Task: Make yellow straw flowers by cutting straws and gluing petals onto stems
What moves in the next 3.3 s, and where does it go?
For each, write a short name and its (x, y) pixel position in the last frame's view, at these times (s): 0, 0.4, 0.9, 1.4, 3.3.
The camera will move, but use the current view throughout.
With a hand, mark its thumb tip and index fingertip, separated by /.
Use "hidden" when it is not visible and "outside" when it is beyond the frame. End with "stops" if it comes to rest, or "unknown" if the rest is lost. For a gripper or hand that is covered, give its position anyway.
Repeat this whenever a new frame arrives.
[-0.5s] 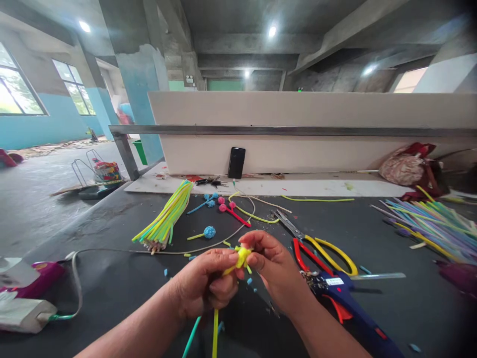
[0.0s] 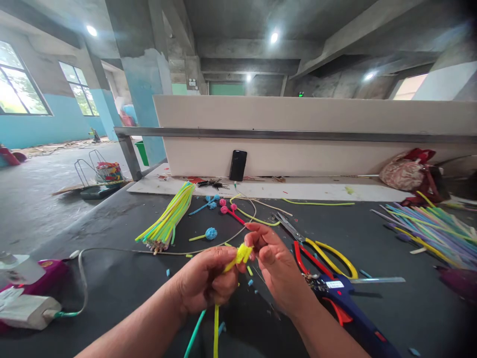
yellow straw flower with long stem: (238, 260) (218, 233) (216, 233) (228, 246) (244, 258)
left hand: (233, 251)/(241, 270) (214, 232)/(217, 244) (214, 235)/(209, 244) (226, 246)/(225, 259) (239, 257)/(231, 264)
right hand: (267, 249)/(248, 227) (253, 239)/(250, 234) (231, 252)/(230, 256) (347, 293)/(346, 285) unknown

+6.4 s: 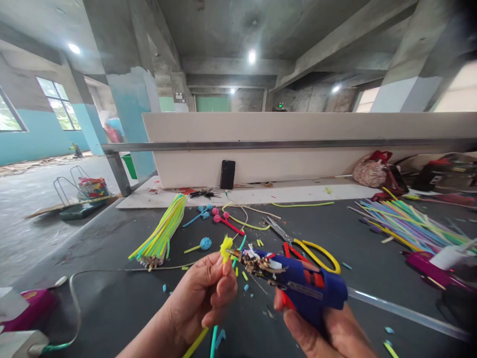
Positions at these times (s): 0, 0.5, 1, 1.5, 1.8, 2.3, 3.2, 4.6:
yellow straw flower with long stem: (225, 253) (224, 255) (224, 256) (228, 254) (227, 253) (235, 258) (253, 271) (251, 278)
blue hot glue gun: hidden (321, 285) (310, 284) (313, 283) (322, 292) (321, 291) (321, 305) (321, 305)
left hand: (228, 265)/(225, 276) (226, 269)/(223, 276) (228, 268)/(224, 277) (230, 265)/(226, 273) (229, 261)/(223, 275) (234, 263)/(230, 276) (247, 271)/(241, 284) (248, 276)/(244, 283)

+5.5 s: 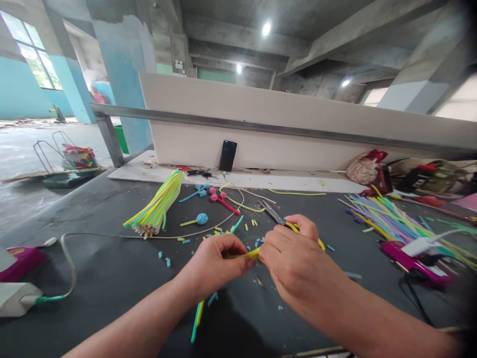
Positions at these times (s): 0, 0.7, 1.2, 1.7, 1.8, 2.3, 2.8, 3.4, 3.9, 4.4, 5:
yellow straw flower with long stem: (250, 255) (246, 247) (244, 237) (245, 238) (250, 240) (263, 241) (269, 226) (248, 255) (247, 258) (248, 258) (246, 262)
short yellow straw petal: hidden hidden hidden hidden hidden hidden hidden hidden (233, 239) (246, 248) (244, 253)
left hand: (253, 260)/(246, 265) (247, 249)/(236, 258) (242, 237)/(235, 249) (241, 251)/(247, 251) (246, 251)/(247, 253) (253, 258)/(253, 260) (225, 221)/(220, 233) (210, 242)/(211, 246) (232, 239)/(233, 238) (243, 246)/(244, 250) (238, 249)/(241, 252)
right hand: (271, 258)/(269, 270) (322, 267)/(350, 271) (305, 282)/(328, 308) (256, 263)/(257, 261) (255, 257)/(252, 253) (259, 246)/(259, 247) (265, 236)/(266, 240) (252, 257)/(250, 273) (249, 262)/(248, 273) (250, 264)/(249, 273) (247, 264)/(246, 278)

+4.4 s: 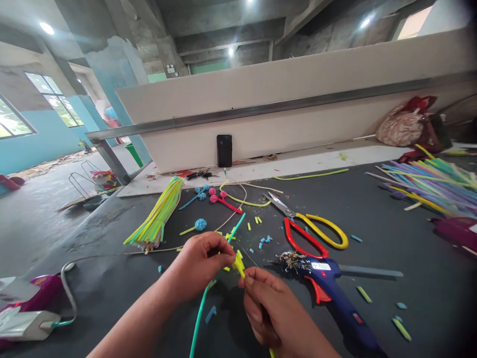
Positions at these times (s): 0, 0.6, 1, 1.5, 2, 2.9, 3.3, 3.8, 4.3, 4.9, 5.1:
short yellow straw petal: hidden hidden hidden hidden hidden (229, 252) (236, 261) (236, 265) (237, 263) stops
left hand: (231, 257)/(232, 262) (228, 260)/(230, 263) (227, 256)/(228, 262) (224, 252)/(225, 255) (208, 257)/(210, 262) (227, 252)/(228, 248) (234, 257)/(231, 262) (234, 258)/(231, 259) (234, 255)/(232, 260) (237, 262)/(237, 267) (238, 260)/(237, 268)
right hand: (243, 275)/(243, 286) (237, 278)/(240, 292) (237, 278)/(240, 293) (239, 275)/(242, 289) (244, 273)/(251, 270) (249, 271)/(248, 264) (248, 271)/(247, 266) (245, 274)/(247, 280) stops

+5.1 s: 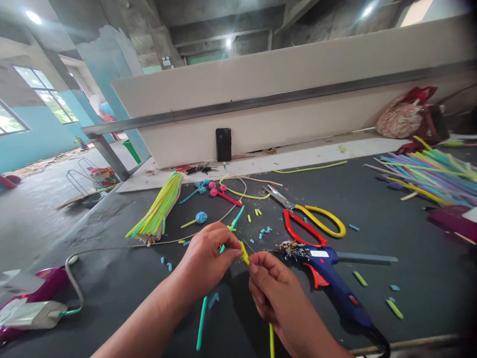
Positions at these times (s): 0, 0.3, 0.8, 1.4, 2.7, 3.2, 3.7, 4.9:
yellow straw flower with long stem: (245, 258) (245, 257) (248, 254) (244, 257) (249, 266) (247, 265) (248, 266) (263, 261)
short yellow straw petal: hidden hidden hidden hidden (245, 262) (241, 260) (245, 262) (254, 255)
left hand: (240, 249)/(239, 256) (235, 243)/(238, 249) (215, 229)/(216, 231) (217, 244)/(220, 248) (244, 253)/(241, 256) (240, 250)/(235, 252) (239, 261)/(240, 261) (219, 235)/(220, 232)
right hand: (247, 260)/(252, 267) (249, 257)/(253, 265) (252, 257)/(255, 267) (247, 262)/(252, 277) (262, 284)/(257, 295) (261, 285)/(256, 295) (262, 286)/(255, 296) (260, 268)/(264, 254)

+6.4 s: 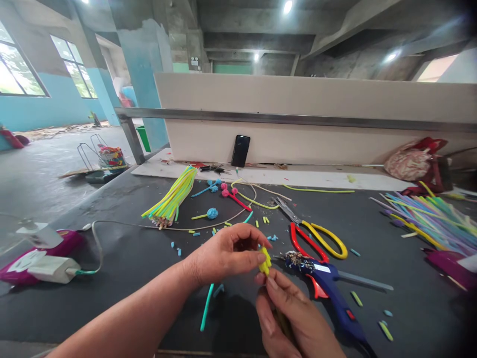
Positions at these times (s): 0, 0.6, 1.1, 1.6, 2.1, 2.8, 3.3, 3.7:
yellow straw flower with long stem: (266, 266) (272, 267) (292, 264) (328, 272) (313, 276) (291, 270) (290, 271) (286, 270)
short yellow straw petal: (263, 259) (267, 260) (269, 280) (276, 271) (282, 262) stops
left hand: (267, 259)/(270, 251) (266, 268)/(279, 253) (258, 249)/(265, 249) (275, 288)/(272, 291) (285, 255)/(277, 253) (283, 257)/(278, 259) (287, 261)/(281, 259) (279, 256)/(281, 269)
right hand: (264, 276)/(258, 284) (277, 280)/(268, 286) (297, 280)/(305, 293) (329, 291)/(346, 307) (315, 290)/(336, 312) (293, 286)/(302, 296) (290, 285)/(297, 292) (285, 278)/(283, 284)

